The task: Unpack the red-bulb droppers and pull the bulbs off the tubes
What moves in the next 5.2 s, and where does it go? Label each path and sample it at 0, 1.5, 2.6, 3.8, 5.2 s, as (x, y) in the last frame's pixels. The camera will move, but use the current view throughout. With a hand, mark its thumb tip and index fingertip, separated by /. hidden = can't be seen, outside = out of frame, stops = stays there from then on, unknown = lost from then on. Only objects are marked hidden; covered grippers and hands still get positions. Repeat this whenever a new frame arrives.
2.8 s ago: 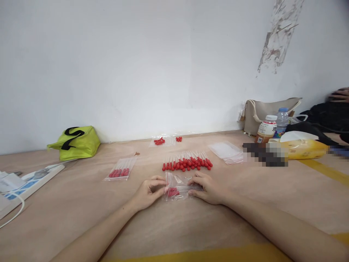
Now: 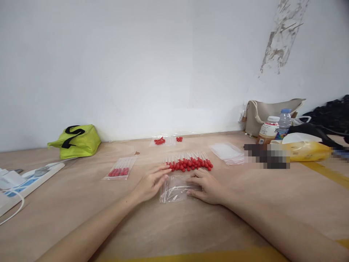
clear zip bag: (178, 188) (227, 152) stops
clear zip bag: (121, 168) (125, 178) (185, 192) (191, 200) (189, 190)
bunch of red-bulb droppers: (123, 171) (126, 182) (183, 181) (184, 187) (182, 182)
bunch of red-bulb droppers: (114, 172) (117, 184) (180, 194) (181, 196) (180, 193)
left hand: (166, 176)/(172, 170) (119, 195)/(129, 180) (179, 182)/(173, 190) (178, 182)/(175, 188) (173, 185)/(177, 186)
right hand: (189, 195)/(185, 184) (236, 149)/(239, 145) (191, 189)/(187, 181) (180, 180)/(177, 183) (200, 202)/(197, 188)

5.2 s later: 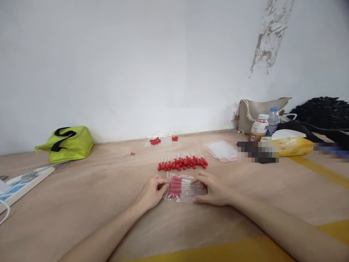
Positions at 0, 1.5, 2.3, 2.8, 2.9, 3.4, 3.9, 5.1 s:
bunch of red-bulb droppers: (178, 181) (161, 180) (140, 163) (154, 167) (155, 167) (154, 167) (157, 167) (157, 167)
bunch of red-bulb droppers: (176, 192) (173, 182) (173, 182) (173, 182) (173, 182) (173, 182) (173, 182) (166, 190)
left hand: (169, 184)/(173, 186) (162, 183)/(167, 178) (144, 162)/(143, 161) (160, 171)/(157, 164) (160, 173)/(156, 164) (158, 173)/(156, 165) (161, 181)/(162, 181) (169, 193)/(165, 190)
right hand: (196, 200)/(193, 187) (193, 188)/(193, 186) (193, 188)/(192, 186) (193, 188)/(192, 186) (193, 188)/(192, 186) (193, 188)/(193, 186) (193, 189)/(193, 186) (194, 193)/(188, 182)

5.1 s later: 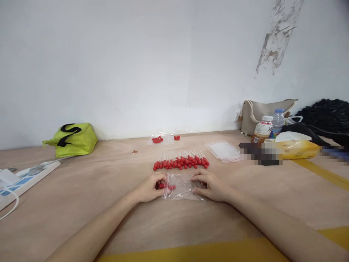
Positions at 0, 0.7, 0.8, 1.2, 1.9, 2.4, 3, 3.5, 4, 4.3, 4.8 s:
clear zip bag: (182, 187) (183, 187) (183, 187) (182, 187) (182, 187) (181, 187) (181, 187) (181, 191) (180, 190) (141, 190) (109, 171)
bunch of red-bulb droppers: (167, 187) (168, 185) (167, 184) (162, 184) (136, 155) (158, 164) stops
left hand: (170, 190)/(166, 187) (170, 189)/(166, 187) (169, 189)/(166, 185) (164, 189)/(164, 185) (140, 158)/(138, 153) (159, 157)/(163, 159) (160, 161)/(163, 158) (175, 201)/(183, 183) (185, 206)/(194, 188) (140, 204)/(145, 187) (116, 169)/(113, 165)
right hand: (194, 192)/(189, 181) (194, 192)/(190, 182) (194, 192)/(190, 182) (194, 192)/(190, 183) (194, 192)/(190, 183) (194, 192)/(190, 183) (194, 192)/(190, 183) (195, 200)/(185, 178) (198, 195)/(191, 177) (206, 170)/(203, 171) (205, 168)/(204, 170)

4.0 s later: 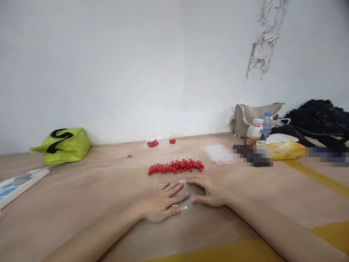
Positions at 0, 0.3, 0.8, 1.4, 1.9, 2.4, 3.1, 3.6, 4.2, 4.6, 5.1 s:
clear zip bag: (174, 195) (135, 197) (102, 177) (96, 180) stops
red dropper bulb: hidden hidden hidden hidden hidden (184, 159) (167, 175) (167, 180) (173, 169) (178, 174) (184, 173)
clear dropper tube: hidden hidden hidden hidden hidden (179, 151) (160, 177) (161, 181) (153, 172) (151, 176) (158, 181)
left hand: (179, 212)/(189, 193) (133, 211)/(140, 193) (110, 176)/(106, 171) (142, 196)/(147, 182) (149, 177)/(147, 164) (151, 172)/(153, 162) (162, 182)/(164, 180) (164, 184)/(165, 186) (150, 181)/(156, 177) (149, 184)/(154, 184) (171, 196)/(172, 184)
right hand: (193, 200)/(186, 181) (200, 174)/(198, 174) (200, 172)/(199, 173) (192, 190)/(185, 182) (189, 166)/(191, 164) (188, 157)/(189, 161) (175, 178)/(173, 177) (171, 185)/(173, 184) (182, 176)/(175, 173) (183, 180)/(183, 179) (188, 177)/(188, 177)

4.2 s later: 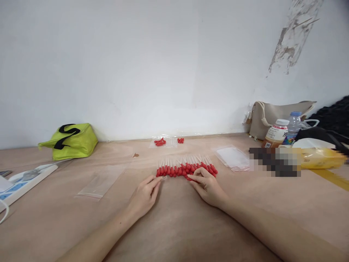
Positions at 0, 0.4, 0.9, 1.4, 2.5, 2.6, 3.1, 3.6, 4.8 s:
red dropper bulb: (189, 178) (194, 184) (200, 181) stops
clear dropper tube: (164, 179) (162, 184) (171, 191) (176, 192) stops
red dropper bulb: hidden hidden hidden (205, 170) (188, 194) (188, 194) (185, 202) (187, 205) (200, 181)
clear dropper tube: hidden hidden hidden hidden (179, 198) (179, 199) (177, 204) (179, 206) (173, 195)
left hand: (159, 185)/(165, 181) (157, 188)/(163, 188) (182, 204)/(183, 190) (177, 204)/(175, 187) (173, 197)/(178, 192) (174, 198)/(178, 193) (171, 203)/(172, 204) (172, 205)/(174, 207) (178, 204)/(176, 190)
right hand: (194, 181)/(186, 177) (195, 186)/(195, 184) (200, 182)/(200, 182) (197, 170)/(199, 170) (195, 194)/(190, 194) (195, 195)/(189, 193) (186, 203)/(185, 200) (190, 206)/(192, 208) (198, 181)/(201, 182)

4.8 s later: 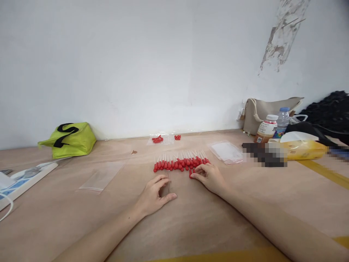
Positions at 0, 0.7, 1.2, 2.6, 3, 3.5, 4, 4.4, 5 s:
red dropper bulb: hidden (178, 166) (177, 165) (174, 191) (170, 194) (135, 167) (135, 173) (137, 173) (139, 173)
clear dropper tube: hidden (177, 157) (177, 157) (181, 191) (181, 192) (178, 174) (174, 182) stops
red-bulb dropper: hidden hidden hidden hidden hidden hidden hidden (156, 168) (163, 165)
left hand: (174, 194)/(172, 182) (179, 160)/(173, 164) (176, 158)/(173, 162) (175, 194)/(175, 191) (167, 191)/(166, 193) (136, 170)/(135, 167) (139, 172)/(136, 171) (156, 171)/(156, 166) (163, 165)/(166, 163)
right hand: (193, 174)/(195, 174) (197, 169)/(197, 170) (199, 168)/(198, 170) (187, 192)/(186, 192) (192, 191)/(192, 192) (182, 178)/(181, 178) (169, 188)/(179, 185) (196, 163)/(196, 168) (198, 172)/(197, 175)

